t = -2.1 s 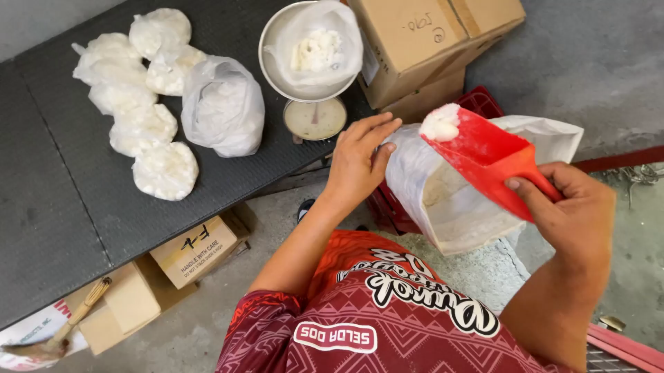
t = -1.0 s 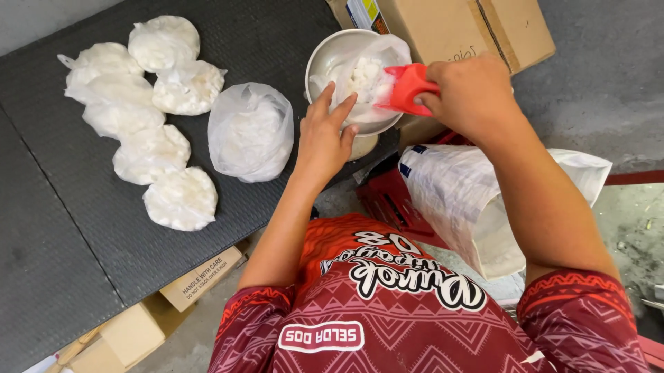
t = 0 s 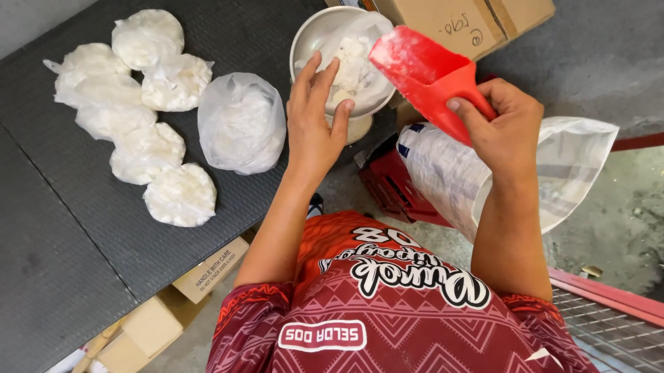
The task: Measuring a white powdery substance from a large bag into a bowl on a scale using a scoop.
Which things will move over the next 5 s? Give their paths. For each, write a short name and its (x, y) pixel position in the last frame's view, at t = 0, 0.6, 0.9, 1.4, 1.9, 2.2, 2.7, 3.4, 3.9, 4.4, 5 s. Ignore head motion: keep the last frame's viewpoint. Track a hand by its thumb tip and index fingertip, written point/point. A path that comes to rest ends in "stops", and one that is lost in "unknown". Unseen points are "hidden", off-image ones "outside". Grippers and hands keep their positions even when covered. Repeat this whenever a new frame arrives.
red plastic scoop: (431, 81) (518, 115) (544, 144) (529, 195) (473, 187) (464, 186) (450, 179) (509, 196) (498, 151) (422, 71) (368, 43)
left hand: (348, 102)/(334, 61) (461, 159)/(474, 121) (473, 174)/(490, 140) (450, 186)/(468, 168) (444, 193)/(456, 170) (443, 192)/(456, 170) (447, 194)/(462, 173) (444, 175)/(457, 151) (402, 138)/(412, 108) (335, 109)/(329, 71) (345, 96)/(321, 53)
right hand: (456, 101)/(466, 102) (535, 138)/(544, 142) (561, 171)/(566, 180) (536, 213)/(553, 211) (478, 201)/(489, 197) (468, 199)/(477, 196) (452, 191)/(462, 189) (531, 216)/(538, 209) (530, 174)/(537, 166) (454, 88)/(467, 76) (384, 57)/(399, 46)

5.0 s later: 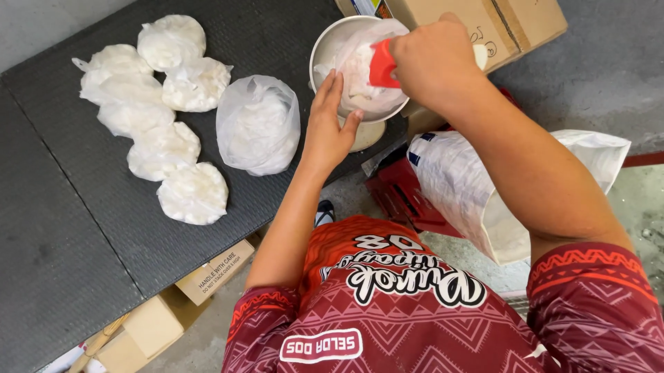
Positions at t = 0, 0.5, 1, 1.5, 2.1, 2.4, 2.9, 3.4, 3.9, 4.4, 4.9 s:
red plastic scoop: (383, 64) (418, 66) (478, 120) (546, 178) (472, 186) (457, 175) (467, 170) (467, 150) (492, 144) (477, 153) (467, 175)
left hand: (359, 112)/(338, 73) (349, 109)/(330, 67) (421, 148)/(425, 116) (445, 183)/(453, 159) (437, 203)/(441, 180) (438, 206)/(441, 182) (438, 207)/(440, 184) (436, 207)/(439, 180) (439, 209)/(442, 183) (445, 213)/(447, 186) (445, 215)/(444, 187)
right hand: (397, 78)/(412, 68) (440, 84)/(457, 70) (500, 138)/(516, 140) (575, 204)/(586, 202) (481, 196)/(487, 183) (464, 190)/(468, 184) (475, 184)/(482, 181) (474, 164)/(482, 158) (497, 156)/(499, 159) (485, 162)/(485, 164) (484, 172)/(483, 173)

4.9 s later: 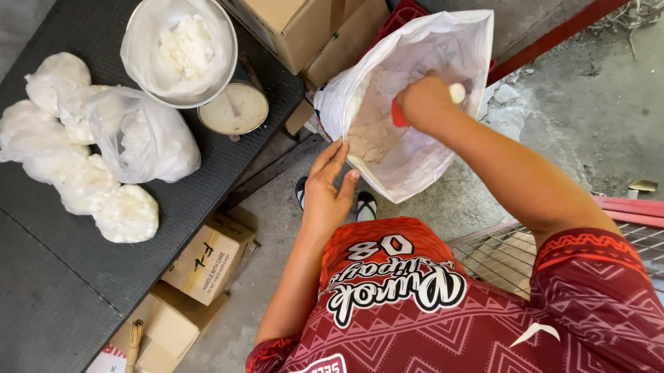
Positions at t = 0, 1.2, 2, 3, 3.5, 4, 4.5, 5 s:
red plastic scoop: (399, 112) (384, 113) (406, 114) (293, 82) (219, 56) (212, 45) (231, 39) (363, 46)
left hand: (355, 171)/(345, 143) (360, 170)/(351, 140) (343, 160)/(324, 127) (230, 134)/(184, 101) (217, 119)/(177, 88) (214, 114)/(179, 84) (196, 114)/(149, 81) (303, 115)/(279, 76)
right hand: (415, 102)/(416, 104) (392, 125)/(400, 116) (424, 130)/(437, 119) (324, 91)/(339, 86) (237, 61)/(248, 36) (233, 46)/(241, 33) (264, 53)/(270, 27) (392, 67)/(404, 70)

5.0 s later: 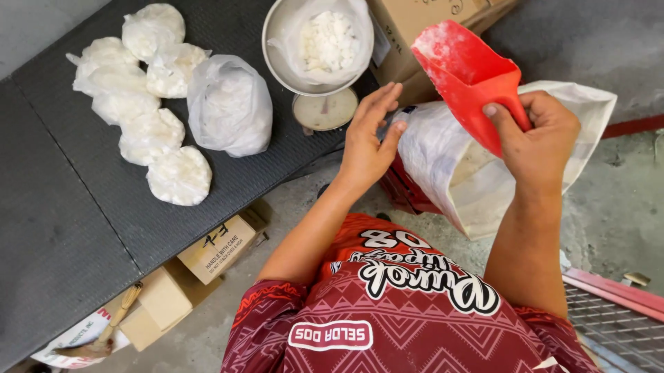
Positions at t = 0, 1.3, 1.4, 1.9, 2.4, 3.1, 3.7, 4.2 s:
red plastic scoop: (472, 83) (440, 163) (439, 163) (437, 158) (425, 160) (477, 165) (436, 111) (361, 47)
left hand: (402, 125)/(399, 85) (414, 179)/(421, 154) (416, 180)/(422, 153) (416, 183)/(420, 157) (419, 187)/(427, 160) (412, 165)/(413, 131) (350, 108)/(345, 70) (283, 72)/(269, 37)
right hand: (492, 108)/(502, 114) (444, 178)/(456, 172) (442, 175)/(452, 170) (443, 173)/(452, 162) (432, 169)/(442, 163) (498, 187)/(509, 181) (467, 131)/(478, 125) (389, 61)/(404, 53)

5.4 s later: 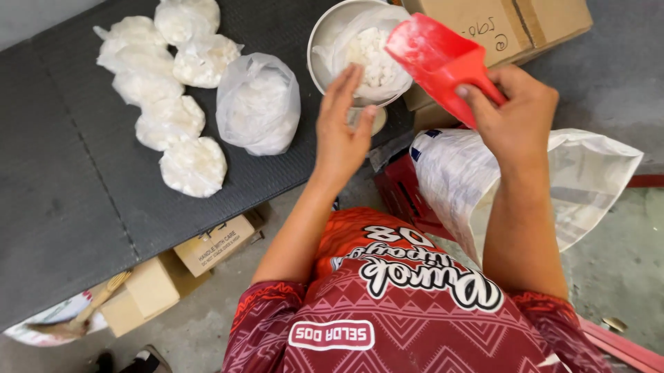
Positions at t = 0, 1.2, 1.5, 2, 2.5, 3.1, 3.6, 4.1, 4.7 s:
red plastic scoop: (441, 64) (526, 177) (478, 154) (462, 148) (461, 148) (466, 176) (460, 172) (463, 170) (515, 187)
left hand: (372, 108)/(357, 66) (444, 169)/(460, 149) (437, 183)/(448, 155) (439, 182)/(452, 158) (440, 183)/(454, 158) (439, 184)/(452, 159) (439, 185)/(451, 158) (443, 190)/(458, 163) (445, 174)/(453, 139)
right hand: (465, 92)/(482, 90) (540, 198)/(554, 196) (485, 169)/(493, 169) (467, 161)/(476, 151) (464, 159)/(472, 154) (477, 186)/(482, 183) (462, 187)/(473, 183) (466, 183)/(475, 176) (536, 210)/(545, 208)

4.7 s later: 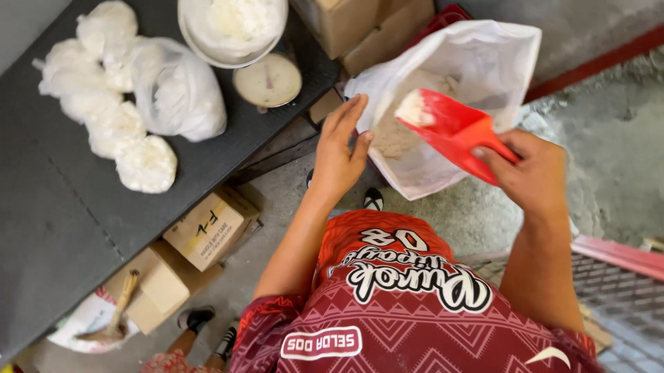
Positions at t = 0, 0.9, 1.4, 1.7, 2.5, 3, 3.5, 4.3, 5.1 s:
red plastic scoop: (453, 132) (350, 66) (273, 27) (246, 15) outside (340, 15) (409, 39) (421, 117) (422, 87)
left hand: (370, 135)/(364, 97) (278, 102)/(258, 63) (233, 86)/(202, 49) (237, 80)/(216, 47) (222, 71)/(208, 43) (271, 61)/(270, 38) (353, 115)/(356, 87) (365, 137)/(358, 109) (367, 148)/(359, 120)
right hand: (478, 151)/(489, 147) (384, 82)/(394, 74) (297, 33)/(311, 19) (269, 28)/(270, 8) (303, 2)/outside (369, 37)/(379, 41) (434, 61)/(443, 65) (430, 129)/(445, 123) (430, 97)/(430, 98)

